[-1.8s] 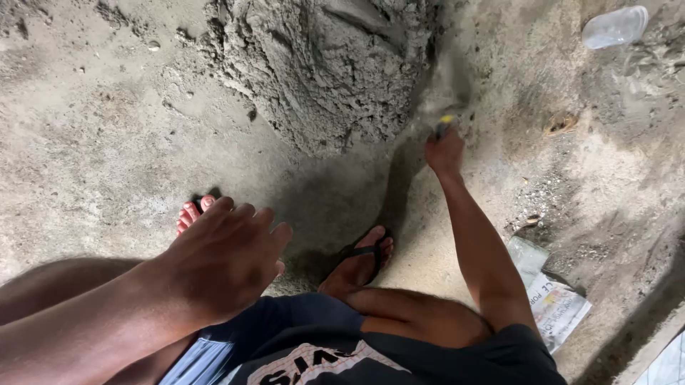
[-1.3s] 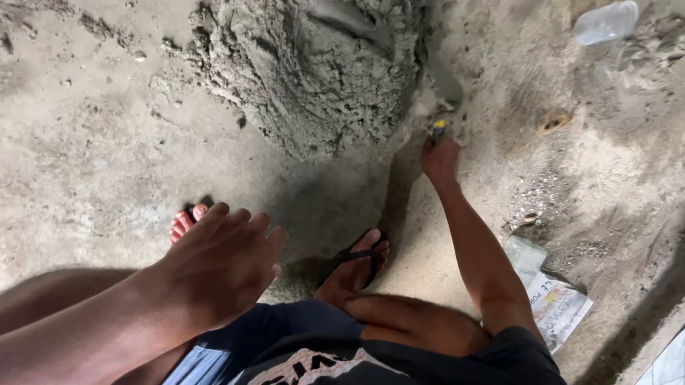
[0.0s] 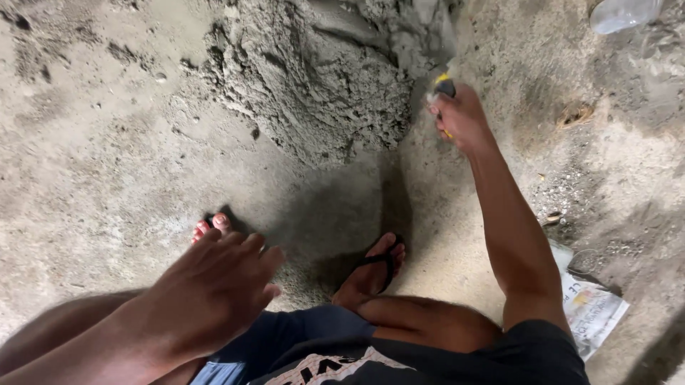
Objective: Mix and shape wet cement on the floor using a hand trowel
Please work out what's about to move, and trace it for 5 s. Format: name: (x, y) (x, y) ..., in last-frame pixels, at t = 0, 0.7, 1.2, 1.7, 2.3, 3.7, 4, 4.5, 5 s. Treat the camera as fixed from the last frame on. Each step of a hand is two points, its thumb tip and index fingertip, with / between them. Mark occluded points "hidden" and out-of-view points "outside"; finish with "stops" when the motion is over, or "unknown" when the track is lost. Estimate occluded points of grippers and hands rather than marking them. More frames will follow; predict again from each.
hand trowel with yellow and grey handle: (444, 66) (443, 151) (419, 110) (436, 102) (395, 151) (346, 91) (367, 109) (349, 194) (347, 130)
left hand: (277, 291)/(282, 255) (272, 282)/(267, 265) (272, 299)/(259, 290) (264, 290)/(246, 284) (267, 308)/(256, 294) (267, 286)/(267, 281) (268, 285)/(256, 282) (268, 291)/(262, 288) (270, 293)/(266, 292)
right hand: (434, 102)/(435, 107) (433, 173)/(434, 181) (407, 145)/(414, 155) (429, 142)/(437, 138) (402, 170)/(416, 181) (354, 135)/(355, 109) (383, 155)/(387, 141) (360, 217)/(369, 225) (363, 168)/(366, 180)

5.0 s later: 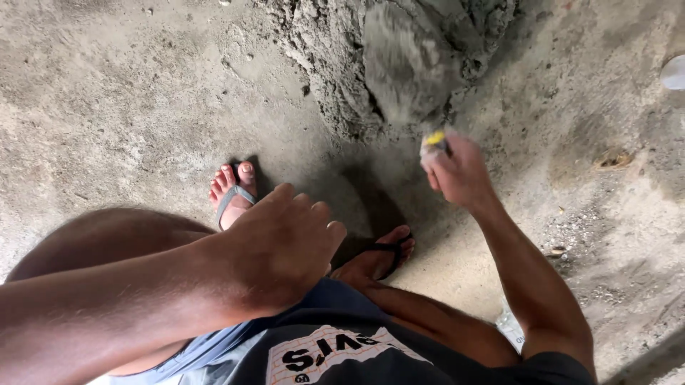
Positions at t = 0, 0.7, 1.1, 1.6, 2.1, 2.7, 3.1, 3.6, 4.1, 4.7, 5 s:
hand trowel with yellow and grey handle: (426, 112) (376, 90) (224, 103) (349, 68) (303, 91) (346, 98) (305, 96) (321, 94) (322, 106) (322, 128) (321, 136)
left hand: (324, 254)/(317, 251) (384, 141)/(369, 161) (228, 150)/(213, 157) (326, 111)/(323, 107) (284, 142)/(281, 139) (326, 132)/(329, 127) (284, 133)/(283, 133) (303, 132)/(301, 132) (297, 136)/(301, 132) (301, 150)/(302, 149) (292, 154)/(300, 153)
right hand: (429, 156)/(429, 168) (373, 142)/(374, 112) (440, 276)/(434, 239) (419, 289)/(422, 253) (433, 272)/(430, 232) (428, 273)/(419, 229) (428, 273)/(413, 221) (424, 269)/(414, 231) (427, 277)/(419, 234) (425, 274)/(416, 227) (426, 270)/(417, 223)

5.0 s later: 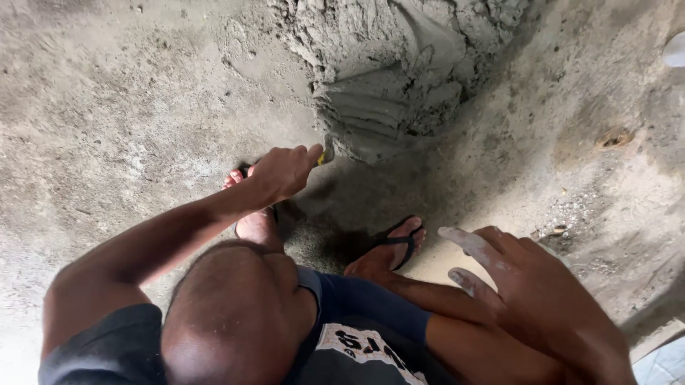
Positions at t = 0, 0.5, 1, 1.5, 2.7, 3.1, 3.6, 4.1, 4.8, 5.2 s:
hand trowel with yellow and grey handle: (331, 141) (315, 193) (340, 127) (382, 49) (375, 124) (393, 26) (345, 153) (360, 121) (374, 4) (368, 179)
left hand: (302, 162)/(310, 160) (286, 222)/(282, 221) (315, 153)/(316, 164) (354, 67)/(354, 69) (349, 158)/(343, 159) (369, 47)/(362, 53) (317, 187)/(309, 189) (341, 152)/(334, 154) (333, 38)/(346, 12) (346, 201)/(338, 205)
right hand: (459, 280)/(444, 232) (457, 278)/(442, 231) (456, 292)/(442, 241) (465, 289)/(449, 249) (464, 298)/(451, 248) (467, 285)/(464, 262) (459, 286)/(455, 256) (465, 308)/(446, 257) (467, 305)/(460, 274) (467, 298)/(453, 255)

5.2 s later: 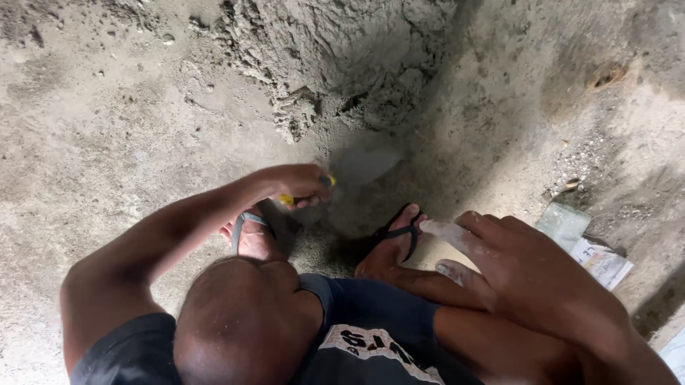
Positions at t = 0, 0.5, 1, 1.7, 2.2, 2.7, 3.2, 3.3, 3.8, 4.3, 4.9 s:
hand trowel with yellow and grey handle: (342, 172) (362, 115) outside (386, 146) (447, 172) (439, 103) (460, 54) (471, 20) (497, 0) (394, 149) (404, 90)
left hand: (326, 199)/(318, 204) (346, 149)/(337, 153) (275, 37)/(274, 35) (433, 249)/(384, 212) (345, 275)/(329, 249) (360, 271)/(342, 231) (345, 264)/(333, 220) (345, 261)/(335, 218) (337, 262)/(323, 229) (333, 274)/(317, 243) (324, 286)/(314, 250)
right hand: (441, 272)/(422, 232) (448, 289)/(428, 243) (447, 290)/(426, 241) (387, 163)/(373, 175) (469, 181)/(477, 184) (456, 116)/(463, 117) (474, 80)/(492, 96) (473, 62)/(488, 62) (486, 36)/(506, 17) (409, 158)/(416, 154) (422, 109)/(430, 109)

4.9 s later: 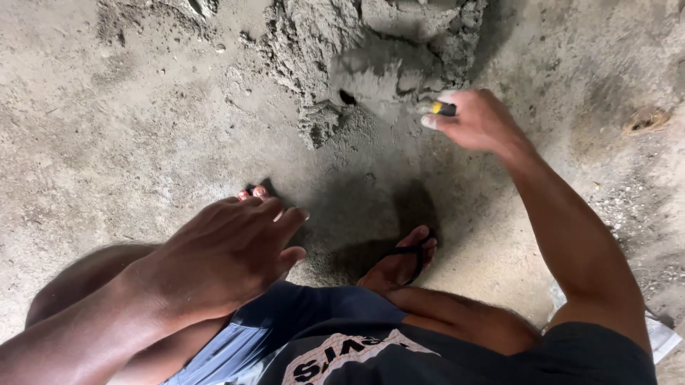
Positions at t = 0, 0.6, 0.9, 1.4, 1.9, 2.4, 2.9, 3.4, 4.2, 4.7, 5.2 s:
hand trowel with yellow and grey handle: (417, 101) (484, 8) (404, 135) (400, 180) (446, 116) (432, 58) (338, 195) (337, 110) (366, 196) (374, 113) (450, 16)
left hand: (303, 254)/(300, 220) (303, 255)/(299, 226) (301, 244)/(300, 211) (311, 252)/(305, 217) (307, 257)/(309, 213) (315, 252)/(314, 212) (303, 253)/(288, 236) (292, 272)/(278, 254) (295, 259)/(280, 240) (297, 274)/(292, 240) (300, 262)/(288, 235)
right hand: (433, 119)/(442, 121) (470, 50)/(484, 27) (417, 156)/(433, 161) (419, 187)/(425, 192) (464, 133)/(474, 135) (452, 64)/(446, 89) (351, 209)/(363, 204) (355, 135)/(364, 133) (391, 201)/(399, 200) (389, 130)/(403, 126) (444, 65)/(465, 32)

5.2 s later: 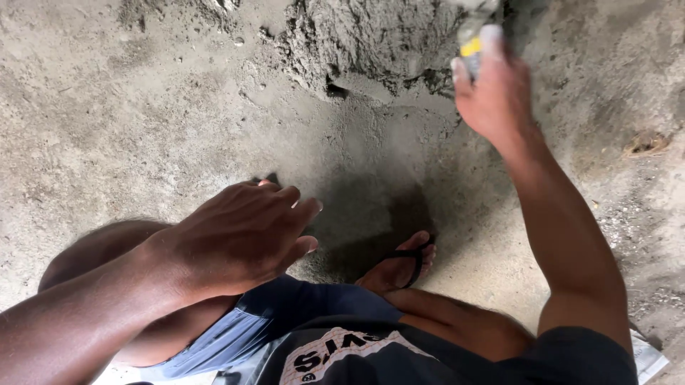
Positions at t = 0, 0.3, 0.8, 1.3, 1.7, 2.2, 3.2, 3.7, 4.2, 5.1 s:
hand trowel with yellow and grey handle: (473, 24) (516, 22) (488, 151) (508, 76) (479, 30) (545, 76) (572, 22) (513, 41) (468, 26) (488, 51)
left hand: (316, 248)/(305, 222) (312, 244)/(312, 213) (310, 240)/(318, 196) (315, 244)/(316, 212) (328, 245)/(326, 212) (306, 227)/(309, 191) (346, 231)/(346, 198) (338, 258)/(337, 220) (347, 245)/(335, 219) (331, 241)/(320, 225)
right hand: (463, 71)/(486, 41) (498, 64)/(513, 46) (467, 172)/(470, 174) (486, 107)/(486, 110) (462, 79)/(474, 65) (538, 90)/(534, 95) (545, 75)/(558, 57) (497, 79)/(494, 74) (469, 72)/(478, 42) (495, 116)/(502, 97)

